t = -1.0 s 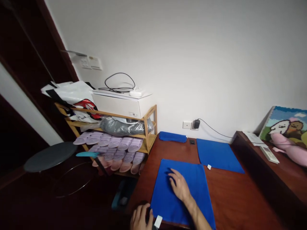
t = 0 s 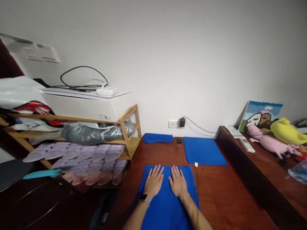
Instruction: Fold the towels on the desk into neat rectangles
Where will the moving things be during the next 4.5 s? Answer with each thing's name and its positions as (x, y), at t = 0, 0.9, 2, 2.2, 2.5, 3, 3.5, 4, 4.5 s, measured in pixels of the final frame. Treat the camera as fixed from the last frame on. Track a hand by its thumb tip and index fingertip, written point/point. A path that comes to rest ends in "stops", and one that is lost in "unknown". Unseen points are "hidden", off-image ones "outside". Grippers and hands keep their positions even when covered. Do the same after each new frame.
left hand: (162, 174)/(164, 166) (157, 172)/(157, 163) (166, 187)/(169, 177) (155, 186)/(156, 175) (162, 187)/(162, 175) (150, 203)/(149, 189) (159, 207)/(157, 191) (152, 206)/(152, 189) (158, 175)/(155, 165)
right hand: (171, 175)/(172, 166) (186, 172)/(189, 165) (171, 183)/(171, 173) (184, 182)/(186, 172) (184, 184)/(186, 174) (197, 199)/(200, 187) (180, 207)/(183, 192) (191, 200)/(193, 187) (181, 172)/(184, 164)

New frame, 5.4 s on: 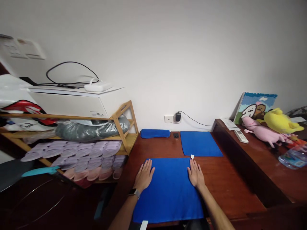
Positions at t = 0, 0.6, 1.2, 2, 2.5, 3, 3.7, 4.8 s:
left hand: (154, 168)/(153, 160) (132, 198)/(133, 186) (135, 195)/(134, 183) (134, 194)/(133, 183) unknown
right hand: (188, 167)/(190, 159) (187, 191)/(189, 179) (187, 190)/(189, 178) (188, 189)/(190, 177) (186, 189)/(187, 177) (186, 189)/(188, 177) (186, 190)/(188, 178) (182, 165)/(184, 158)

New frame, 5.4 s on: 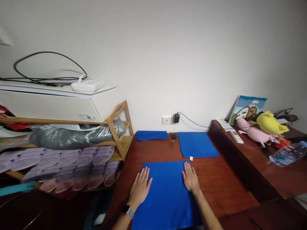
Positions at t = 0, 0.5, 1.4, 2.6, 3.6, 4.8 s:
blue towel: (166, 193) (166, 193) (168, 191) (206, 167) (198, 146) (198, 146)
left hand: (151, 178)/(150, 168) (162, 172)/(162, 164) unknown
right hand: (182, 171)/(183, 163) (170, 169)/(170, 161) (195, 167)/(193, 168) (241, 151)/(239, 150) (213, 153)/(214, 151) (151, 141)/(149, 141)

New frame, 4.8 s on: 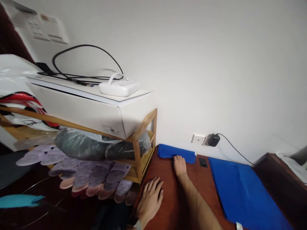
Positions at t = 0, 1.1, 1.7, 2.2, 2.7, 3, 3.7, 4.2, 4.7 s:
blue towel: (177, 153) outside outside outside outside outside outside stops
left hand: (160, 190)/(163, 181) (142, 226)/(145, 211) outside outside outside outside outside/(160, 227) outside outside/(209, 227)
right hand: (176, 161)/(172, 159) outside outside outside outside outside outside outside outside/(220, 223)

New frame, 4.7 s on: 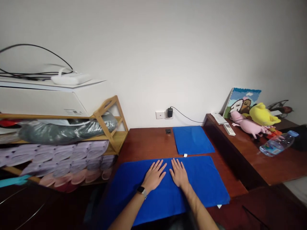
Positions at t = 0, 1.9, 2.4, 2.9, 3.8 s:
left hand: (162, 171)/(164, 163) (129, 171)/(130, 163) (155, 179)/(156, 169) (134, 184)/(136, 174) (117, 201)/(125, 196)
right hand: (172, 169)/(172, 160) (203, 162)/(204, 155) (176, 174)/(176, 164) (199, 172)/(200, 164) (210, 181)/(211, 172)

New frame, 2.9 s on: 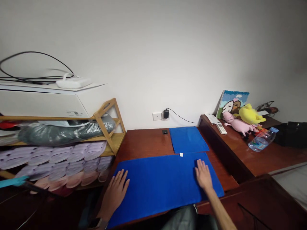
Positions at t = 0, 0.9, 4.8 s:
left hand: (132, 181)/(134, 172) (116, 198)/(123, 193) unknown
right hand: (194, 169)/(195, 161) (204, 177)/(205, 168) unknown

